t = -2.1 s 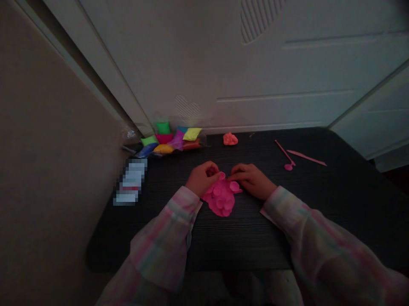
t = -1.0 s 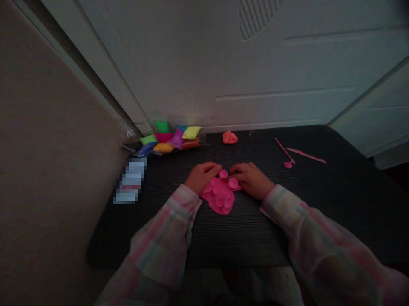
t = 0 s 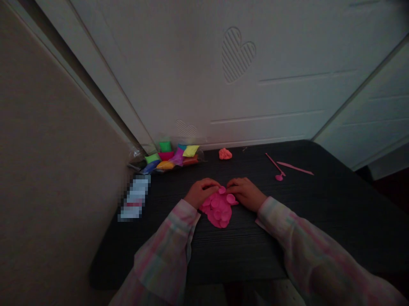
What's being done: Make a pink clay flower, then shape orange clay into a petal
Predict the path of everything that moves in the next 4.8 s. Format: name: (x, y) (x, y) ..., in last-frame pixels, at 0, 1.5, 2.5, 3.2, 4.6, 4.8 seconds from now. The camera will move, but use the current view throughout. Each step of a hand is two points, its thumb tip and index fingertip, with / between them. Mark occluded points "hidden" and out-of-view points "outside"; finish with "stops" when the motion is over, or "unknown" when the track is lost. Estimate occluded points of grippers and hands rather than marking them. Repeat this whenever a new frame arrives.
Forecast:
small pink clay petal: (279, 178) (278, 177) (236, 172) (230, 181) (226, 191) (226, 192)
left hand: (219, 188)/(222, 189) (219, 185)/(222, 188) (218, 184)/(221, 187) (218, 184)/(221, 187) (220, 188)/(219, 194) (224, 196)/(218, 201)
right hand: (233, 193)/(221, 194) (281, 172)/(280, 166) (236, 174)/(235, 172) (230, 184)/(232, 184) (229, 192)/(224, 194) (229, 193)/(225, 194)

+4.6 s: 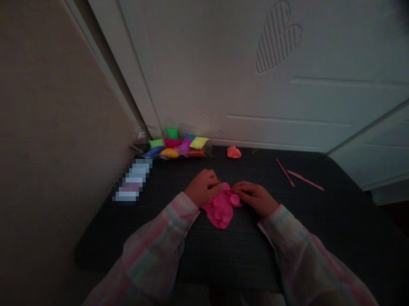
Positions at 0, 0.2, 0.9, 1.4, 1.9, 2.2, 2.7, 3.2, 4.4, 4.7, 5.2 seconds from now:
orange clay lump: (234, 152) (234, 152) (234, 152) (234, 152) (234, 152) (234, 152) (234, 152) (234, 152) (233, 152) (226, 159) (210, 176)
left hand: (225, 186)/(223, 192) (229, 195)/(221, 199) (232, 200)/(224, 198) (229, 200)/(223, 199) (230, 201)/(224, 198) (230, 202)/(225, 197) (230, 199)/(224, 198) (217, 183)/(222, 180) (209, 172)/(212, 174) (209, 170)/(206, 157) (219, 185)/(218, 169)
right hand: (234, 193)/(228, 193) (234, 193)/(229, 193) (234, 193)/(227, 194) (234, 196)/(226, 192) (232, 194)/(227, 190) (232, 194)/(228, 191) (232, 193)/(227, 191) (236, 191)/(230, 188) (237, 153)/(236, 152) (232, 161)/(232, 161) (222, 181)/(218, 180)

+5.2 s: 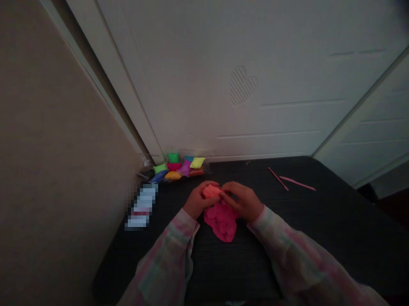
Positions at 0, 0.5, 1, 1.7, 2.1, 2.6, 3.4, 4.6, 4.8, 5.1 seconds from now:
orange clay lump: (212, 192) (201, 188) (200, 185) (203, 188) (203, 187) (203, 187) (207, 189) stops
small orange clay piece: hidden (239, 182) (236, 184) (235, 192) (227, 194) (229, 199) (232, 191) (243, 179) stops
left hand: (220, 199)/(217, 184) (207, 188)/(202, 183) (206, 187)/(202, 181) (209, 188)/(205, 182) (209, 188)/(205, 182) (210, 188)/(206, 183) (213, 191)/(207, 184) (196, 202)/(195, 199) (209, 235)/(210, 227) (217, 234)/(218, 227)
right hand: (222, 195)/(218, 194) (243, 173)/(242, 181) (237, 181)/(233, 177) (236, 186)/(234, 192) (229, 197)/(223, 190) (229, 201)/(226, 199) (231, 192)/(232, 193) (242, 179)/(240, 180) (241, 179)/(241, 181) (243, 178)/(242, 177)

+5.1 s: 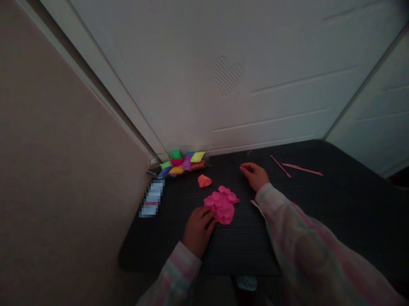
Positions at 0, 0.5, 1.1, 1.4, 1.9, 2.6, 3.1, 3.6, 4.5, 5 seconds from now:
pink clay flower: (221, 205) (221, 203) (222, 201) (223, 202) (222, 200) (222, 199) stops
left hand: (215, 220)/(216, 214) (217, 222)/(222, 219) (217, 220)/(220, 215) (218, 225)/(223, 217) (221, 236)/(226, 222) (227, 234)/(227, 219) (229, 235)/(228, 216) (229, 234)/(227, 217) (228, 236)/(228, 220) (231, 234)/(230, 214)

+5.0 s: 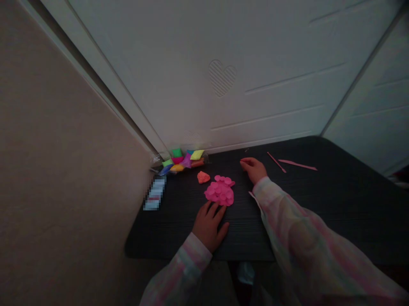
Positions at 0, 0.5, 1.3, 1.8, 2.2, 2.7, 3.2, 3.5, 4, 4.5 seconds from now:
left hand: (227, 225)/(226, 208) (226, 223)/(226, 208) (226, 228)/(227, 214) (233, 235)/(227, 209) (229, 233)/(223, 209) (229, 233)/(223, 207) (225, 227)/(219, 206) (206, 210)/(205, 199) (209, 197)/(207, 194) (206, 187)/(204, 186)

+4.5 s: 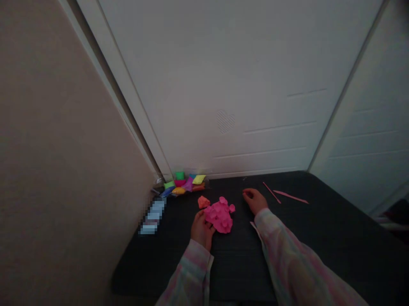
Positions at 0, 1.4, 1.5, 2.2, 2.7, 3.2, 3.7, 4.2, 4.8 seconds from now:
pink clay flower: (219, 216) (224, 203) stops
small orange clay piece: (244, 193) (223, 220) (224, 220) (225, 218) (224, 218) (225, 218) (237, 203) (234, 208) (238, 206)
left hand: (207, 212)/(205, 211) (224, 219)/(230, 224) (224, 220)/(229, 224) (225, 218)/(225, 220) stops
right hand: (244, 194)/(242, 192) (225, 224)/(223, 223) (225, 224)/(223, 222) (226, 222)/(224, 218) (225, 224)/(223, 218) (227, 222)/(224, 219) (236, 206)/(234, 208) (233, 209)/(233, 210) (236, 206)/(239, 207)

